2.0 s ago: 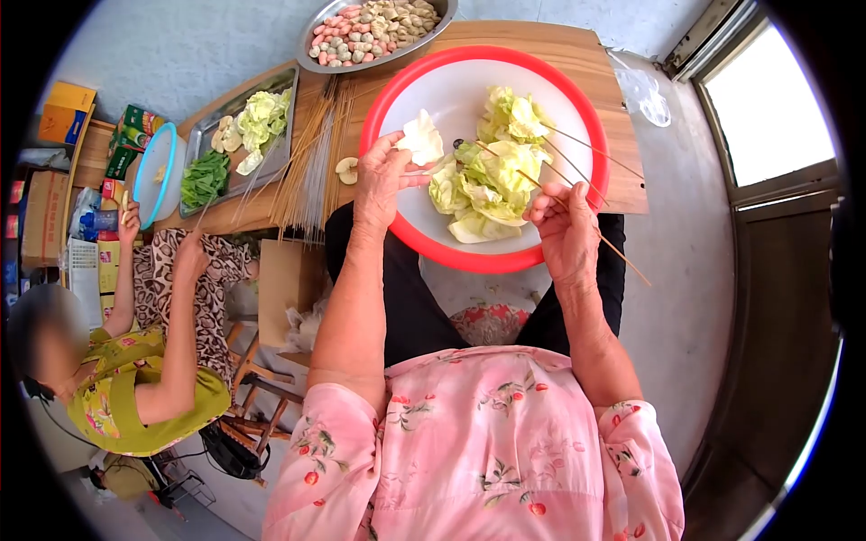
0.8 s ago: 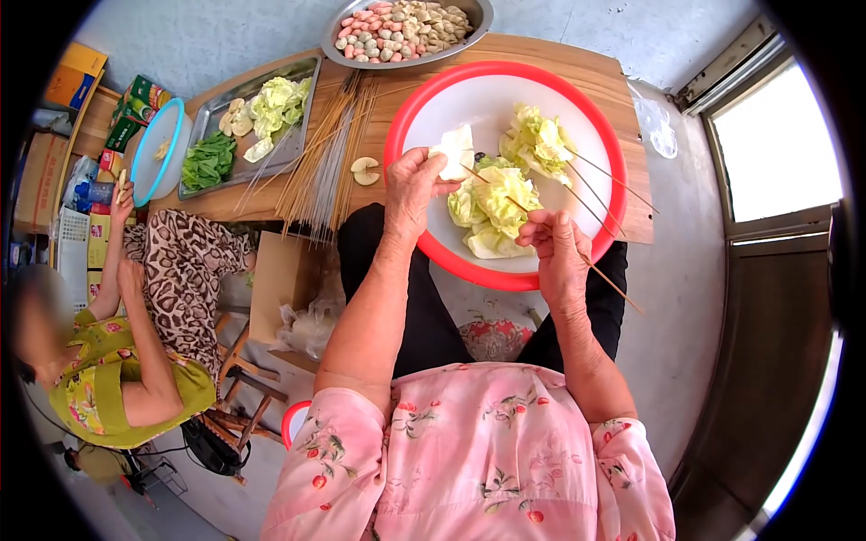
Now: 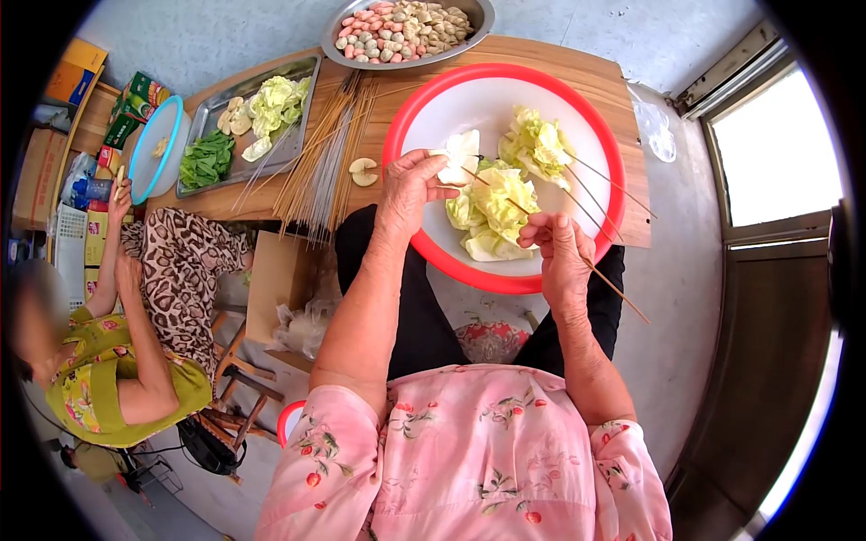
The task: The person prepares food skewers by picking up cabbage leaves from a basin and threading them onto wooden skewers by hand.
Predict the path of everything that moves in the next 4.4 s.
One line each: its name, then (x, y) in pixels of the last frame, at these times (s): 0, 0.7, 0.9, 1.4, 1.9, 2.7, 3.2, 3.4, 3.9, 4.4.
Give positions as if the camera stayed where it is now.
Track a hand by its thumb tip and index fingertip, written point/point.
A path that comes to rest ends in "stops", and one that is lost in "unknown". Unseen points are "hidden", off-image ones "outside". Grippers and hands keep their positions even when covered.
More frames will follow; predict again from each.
wooden skewer: (555, 235) (549, 237) (549, 236) (546, 222) (544, 215) (540, 211) (538, 209) (537, 210) (531, 210) (528, 206)
white cabbage leaf: (459, 157) (455, 153) (453, 151) (446, 147) (444, 150) (441, 156) (441, 153) (441, 155) (436, 156) (433, 151)
left hand: (443, 156)/(451, 156) (440, 154)/(448, 153) (439, 153)/(447, 153) (428, 145)/(439, 143) (425, 150)/(439, 145) (422, 158)/(442, 152) stops

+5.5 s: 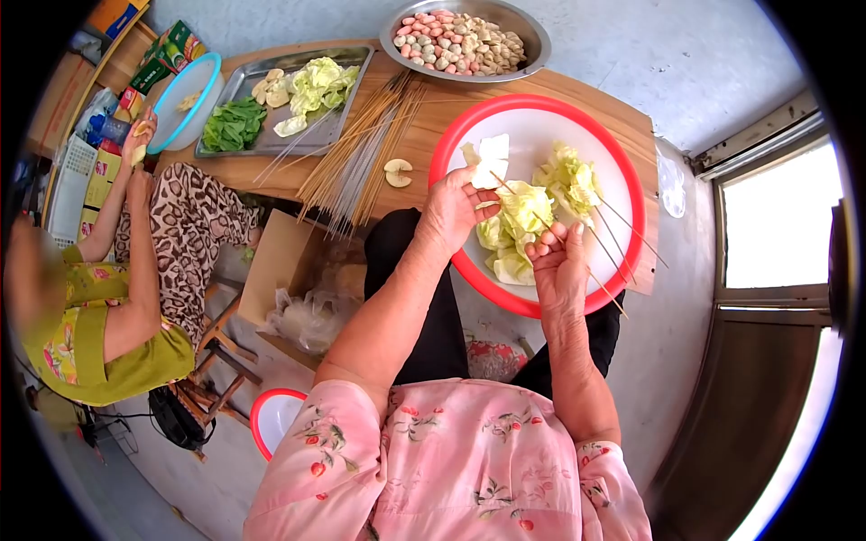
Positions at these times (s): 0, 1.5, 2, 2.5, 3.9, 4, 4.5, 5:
white cabbage leaf: (489, 161) (485, 166) (483, 164) (482, 163) (487, 166) (487, 166) (492, 167) (503, 175)
left hand: (470, 164)/(490, 169) (471, 170)/(488, 169) (471, 169)/(489, 167) (469, 167)/(486, 163) (475, 170)/(489, 168) (475, 170)/(489, 168) (480, 173)/(492, 171) (490, 179)/(503, 182)
right hand: (583, 225)/(556, 229) (582, 224)/(556, 229) (579, 222)/(552, 228) (573, 226)/(544, 231) (562, 220)/(539, 221) (561, 226)/(546, 224) (554, 230)/(549, 231) (552, 222)/(545, 225)

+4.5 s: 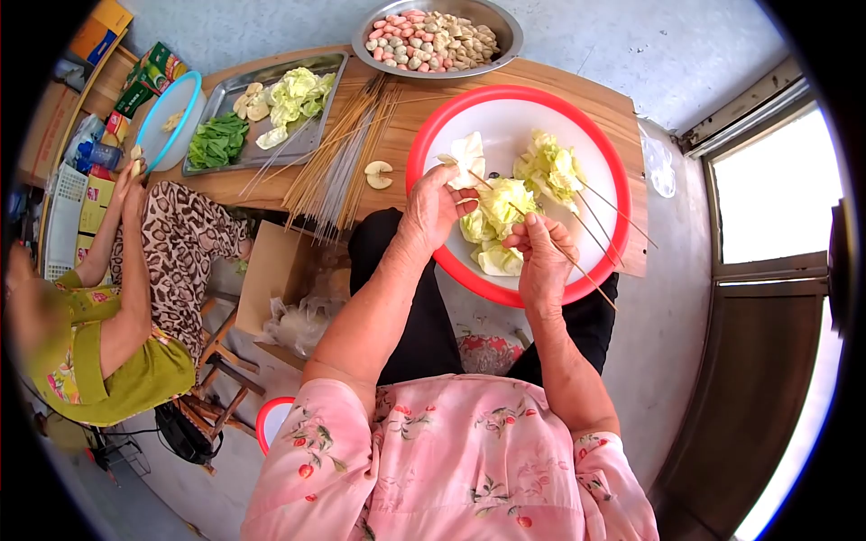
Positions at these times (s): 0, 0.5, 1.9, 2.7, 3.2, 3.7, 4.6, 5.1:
wooden skewer: (533, 222) (532, 220) (600, 251) (596, 251) (597, 251) (596, 244) (586, 238) (585, 235)
white cabbage leaf: (465, 160) (478, 166) (553, 183) (548, 187) (548, 186) (544, 187) (523, 199) (531, 196)
curled pale green cabbage leaf: (475, 225) (475, 225) (487, 201) (484, 184) (483, 200) (484, 222) stops
left hand: (453, 167)/(466, 163) (464, 172)/(478, 173) (503, 234)/(515, 227) (480, 172)/(482, 165) (496, 241)/(499, 229) (476, 166)/(480, 169) (479, 167)/(482, 164) (478, 170)/(471, 160)
right hand: (532, 217)/(528, 218) (529, 209)/(523, 212) (592, 230)/(587, 231) stops

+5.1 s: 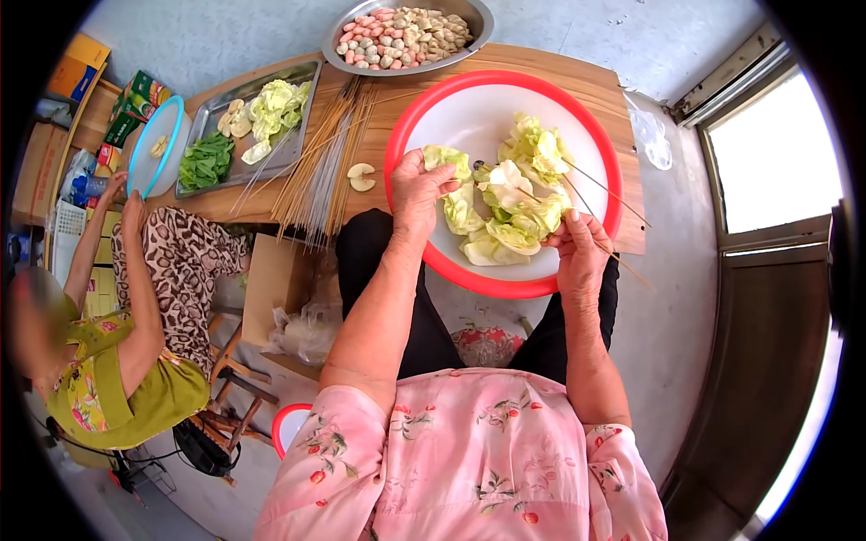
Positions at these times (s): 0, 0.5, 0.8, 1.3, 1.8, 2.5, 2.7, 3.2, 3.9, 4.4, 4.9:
wooden skewer: (570, 219) (570, 221) (569, 222) (566, 222) (564, 225) (558, 222) (558, 220) (552, 218) stops
white cabbage leaf: (509, 184) (504, 185) (505, 187) (502, 189) (501, 193) (500, 192) (501, 192) (491, 185) stops
pale green cabbage leaf: (448, 162) (452, 162) (454, 166) (459, 167) (468, 176) (463, 181) (467, 183) (466, 188) (466, 164) (467, 164) (459, 164)
left hand: (453, 164)/(445, 154) (446, 158)/(448, 152) (448, 160)/(450, 155) (453, 163)/(452, 159) (461, 168)/(463, 166) (452, 163)/(457, 165) (453, 166)/(462, 168) (466, 172)/(472, 173) (463, 172)/(463, 159) stops
right hand: (574, 212)/(564, 215) (569, 210)/(561, 215) (570, 213)/(562, 217) (569, 212)/(561, 220) (564, 214)/(557, 218) (572, 209)/(561, 218) (571, 208)/(559, 217) (557, 207)/(547, 217) (561, 206)/(551, 209) stops

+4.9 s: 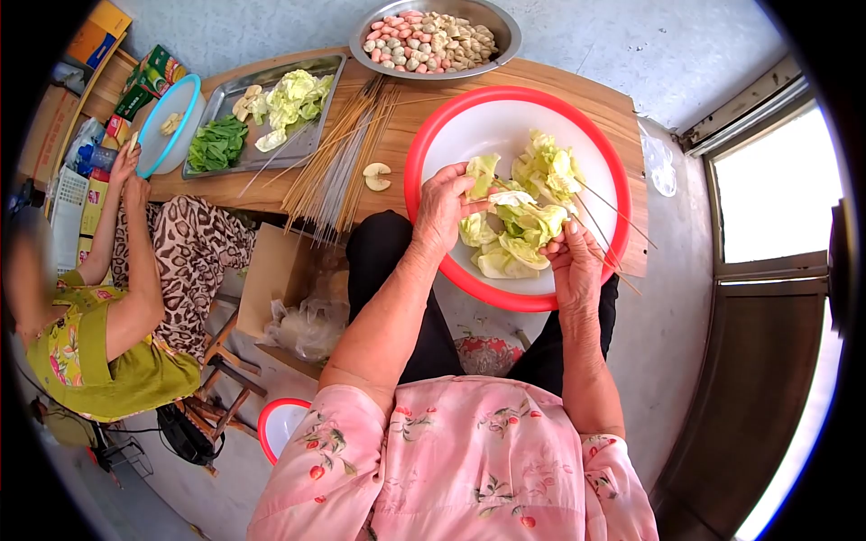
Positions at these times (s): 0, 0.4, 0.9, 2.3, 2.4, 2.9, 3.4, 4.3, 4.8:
pale green cabbage leaf: (482, 174) (473, 176) (468, 171) (472, 166) (468, 164) (466, 162) (468, 164) (471, 167) (476, 170)
left hand: (472, 179)/(480, 167) (461, 178)/(470, 165) (459, 170)/(466, 166) (467, 176)/(466, 172) (465, 174)/(463, 170) (464, 171)/(462, 166) (463, 172)/(466, 168) (467, 172)/(467, 171) (470, 176)/(472, 174)

